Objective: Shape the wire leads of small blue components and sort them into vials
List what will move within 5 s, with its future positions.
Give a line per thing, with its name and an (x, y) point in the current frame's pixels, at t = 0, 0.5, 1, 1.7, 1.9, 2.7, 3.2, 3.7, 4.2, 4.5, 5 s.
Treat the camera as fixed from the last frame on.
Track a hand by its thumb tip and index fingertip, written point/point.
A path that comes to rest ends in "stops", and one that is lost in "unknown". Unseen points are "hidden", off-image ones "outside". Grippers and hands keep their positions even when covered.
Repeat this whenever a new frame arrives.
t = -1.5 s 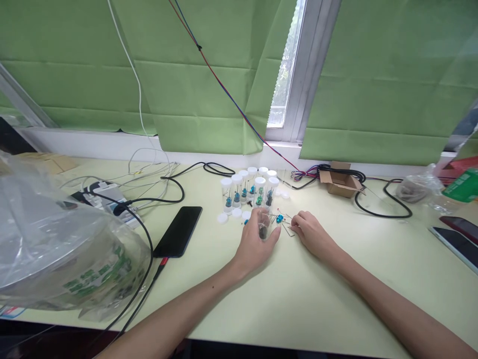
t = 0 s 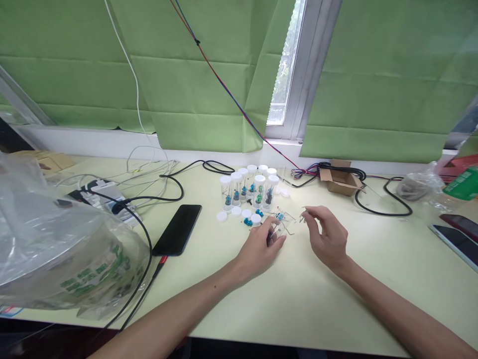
bent metal wire: (299, 214) (294, 222) (291, 223) (292, 219) (292, 217) (280, 220) hidden hidden hidden hidden hidden
left hand: (285, 235)/(283, 227) (286, 240)/(286, 231) (286, 239)/(286, 229) (286, 235)/(282, 225) (280, 232)/(276, 222) (287, 237)/(280, 233) (283, 243)/(287, 233) (272, 230)/(279, 212) (257, 219)/(261, 218) stops
right hand: (308, 217)/(304, 211) (304, 220)/(303, 216) (300, 220)/(297, 218) (304, 219)/(301, 216) (305, 219)/(300, 216) (288, 231)/(282, 222) (281, 238)/(279, 223) (285, 227)/(287, 218) (281, 230)/(280, 219) stops

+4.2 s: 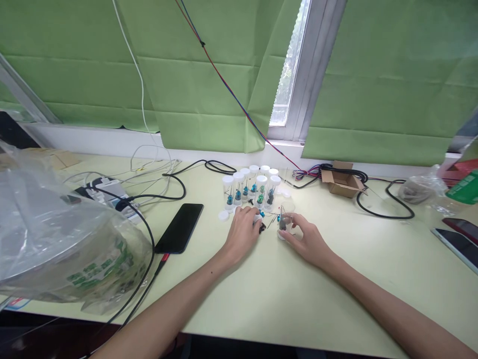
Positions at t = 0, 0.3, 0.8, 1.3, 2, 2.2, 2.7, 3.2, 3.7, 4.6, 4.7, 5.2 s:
clear vial with dark components: (282, 225) (283, 226) (282, 226) (282, 226) (283, 227) (282, 227) (288, 234) (291, 239) stops
white vial cap: (257, 217) (258, 218) (258, 216) (261, 209) (266, 200) (266, 205) (266, 207) (262, 215) (267, 217) stops
left hand: (259, 219)/(263, 218) (259, 220)/(262, 219) (258, 220)/(263, 216) (270, 206)/(273, 210) (268, 196)/(269, 209) (264, 198)/(270, 206) (263, 200)/(266, 213) (268, 205)/(265, 220) (277, 211)/(274, 221) stops
right hand: (283, 231)/(281, 220) (282, 231)/(281, 222) (283, 231)/(281, 220) (281, 233)/(280, 218) (281, 234)/(280, 217) (281, 234)/(281, 216) (284, 237)/(281, 221) (284, 242)/(278, 224) stops

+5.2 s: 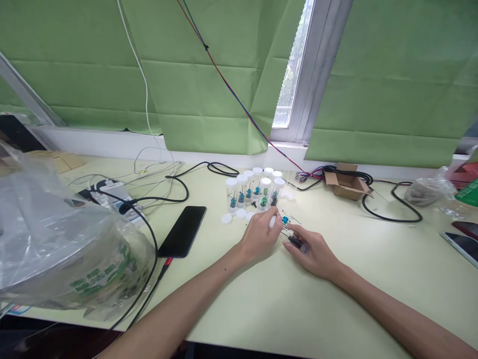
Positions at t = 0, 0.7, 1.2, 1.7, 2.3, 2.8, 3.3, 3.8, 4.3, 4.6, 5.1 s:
clear vial with dark components: (297, 242) (297, 243) (297, 243) (297, 244) (297, 245) (297, 244) (297, 244) (296, 245) (298, 245) (299, 243) (302, 223)
white vial cap: (273, 221) (272, 222) (271, 222) (270, 222) (271, 223) (271, 224) (272, 223) (273, 224) (279, 229) (283, 231) (305, 204)
left hand: (280, 216)/(278, 225) (277, 217)/(273, 226) (277, 217)/(275, 226) (287, 220)/(277, 227) (282, 218)/(275, 227) (282, 219)/(276, 228) (282, 220)/(277, 229) (283, 219)/(277, 228) (288, 226)/(281, 233) (299, 234)/(291, 219) (310, 263)/(301, 268)
right hand: (287, 244)/(284, 231) (287, 245)/(282, 230) (287, 244)/(283, 230) (288, 245)/(282, 230) (287, 246)/(282, 231) (287, 245)/(282, 231) (287, 246)/(282, 232) (287, 246)/(281, 232) (289, 248)/(285, 236) (292, 245)/(286, 234) (300, 221)/(306, 212)

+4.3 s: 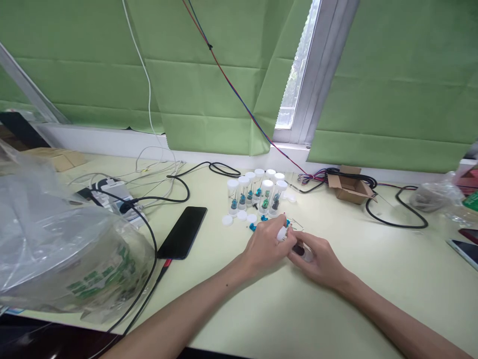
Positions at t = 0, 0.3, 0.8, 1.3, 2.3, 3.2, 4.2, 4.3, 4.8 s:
clear vial with dark components: (300, 250) (302, 249) (306, 228) (303, 199) (289, 194) stops
white vial cap: (282, 234) (286, 237) (309, 209) (310, 186) (293, 182) stops
empty clear vial: hidden hidden hidden hidden hidden (283, 169) (289, 140) (288, 145) (269, 209)
left hand: (290, 230)/(283, 237) (302, 239)/(293, 223) (313, 269)/(303, 274) (310, 278)/(298, 282) stops
right hand: (291, 252)/(286, 240) (293, 249)/(288, 238) (303, 226)/(309, 216) (298, 198)/(306, 193) (284, 197)/(290, 190) (283, 173)/(278, 168) (295, 131)/(288, 123) (293, 134)/(284, 124) (269, 196)/(261, 188)

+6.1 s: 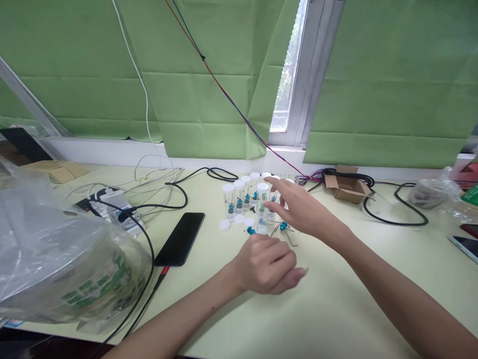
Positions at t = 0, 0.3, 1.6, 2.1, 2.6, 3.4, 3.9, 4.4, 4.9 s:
blue component with wire leads: (250, 230) hidden hidden (252, 231) (252, 234) (251, 242) (258, 251) (266, 255) (265, 257)
left hand: (300, 269)/(285, 268) (251, 223)/(246, 238) (257, 246)/(260, 246) (247, 235)/(255, 232) (253, 236)/(255, 236) (253, 243)/(250, 245) (258, 255)/(254, 259) (264, 259)/(265, 265) (265, 258)/(264, 267)
right hand: (267, 203)/(263, 184) (274, 212)/(282, 223) (269, 246)/(264, 245) (268, 246)/(263, 245) (268, 248)/(263, 245) (268, 247)/(263, 242) (276, 235)/(273, 238) (280, 235)/(274, 229) (277, 235)/(277, 240)

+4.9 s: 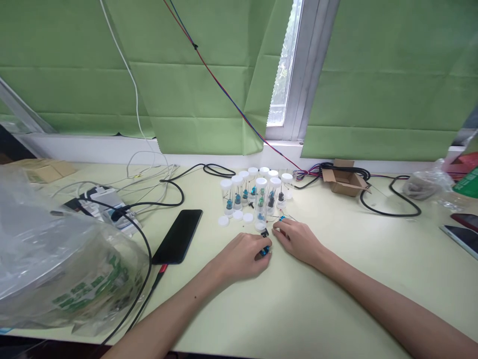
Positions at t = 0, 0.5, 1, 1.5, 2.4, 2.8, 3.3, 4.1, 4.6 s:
blue component with wire leads: (264, 251) (265, 251) (264, 252) (265, 251) (265, 251) (264, 250) (262, 238) (266, 239) (268, 240)
bent metal wire: hidden hidden hidden (288, 222) (287, 221) (278, 218) (292, 205) (285, 214) (283, 216)
left hand: (265, 253)/(263, 261) (265, 253)/(260, 260) (266, 253)/(259, 258) (267, 253)/(261, 258) (267, 253)/(261, 259) (267, 252)/(262, 259) (265, 242)/(267, 242) (269, 243)/(269, 243) (270, 244)/(269, 244)
right hand: (276, 230)/(275, 234) (288, 215)/(285, 216) (288, 215)/(285, 213) (278, 230)/(277, 218) (280, 223)/(281, 218) (282, 219)/(283, 221) (291, 206)/(294, 211) (288, 213)/(290, 217) (287, 214)/(288, 218)

